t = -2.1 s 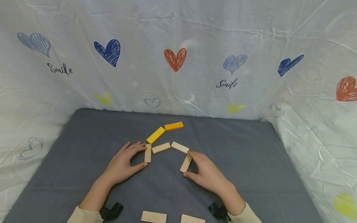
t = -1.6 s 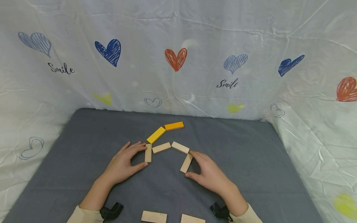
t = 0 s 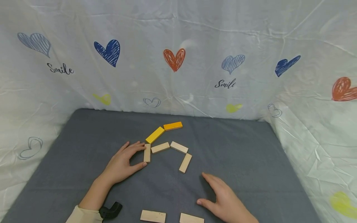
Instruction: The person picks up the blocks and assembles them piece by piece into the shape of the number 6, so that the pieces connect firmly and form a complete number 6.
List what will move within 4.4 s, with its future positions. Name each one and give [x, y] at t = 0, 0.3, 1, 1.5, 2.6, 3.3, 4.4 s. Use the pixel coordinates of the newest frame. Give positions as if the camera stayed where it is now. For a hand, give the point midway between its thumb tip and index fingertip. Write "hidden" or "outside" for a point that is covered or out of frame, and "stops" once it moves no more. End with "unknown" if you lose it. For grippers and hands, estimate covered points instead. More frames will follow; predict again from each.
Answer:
right hand: [198, 187] [198, 194] [196, 205] [195, 211] [191, 219] [192, 220] [192, 217]

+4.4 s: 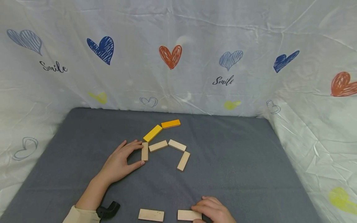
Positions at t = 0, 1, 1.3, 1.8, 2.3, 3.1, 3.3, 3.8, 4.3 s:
plain wooden block: [190, 216] [185, 209] [183, 204] [181, 197] [178, 192] [173, 185] [172, 183] [169, 177] [168, 174]
right hand: [190, 215] [184, 210] [182, 207] [181, 200] [177, 194] [173, 187] [172, 185] [169, 179] [168, 176]

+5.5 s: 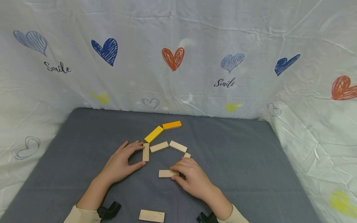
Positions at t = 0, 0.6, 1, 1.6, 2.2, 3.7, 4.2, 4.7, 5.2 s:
right hand: [169, 175] [170, 175] [168, 175] [165, 180] [161, 187] [148, 211] [145, 215] stops

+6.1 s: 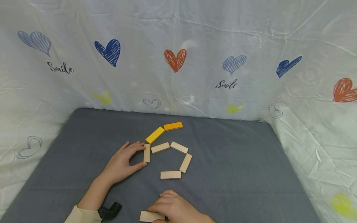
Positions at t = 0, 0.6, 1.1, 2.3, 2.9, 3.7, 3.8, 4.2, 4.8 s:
plain wooden block: [152, 217] [153, 214] [154, 209] [153, 183] [151, 174] stops
right hand: [147, 217] [148, 215] [148, 211] [149, 184] [147, 174] [146, 169] stops

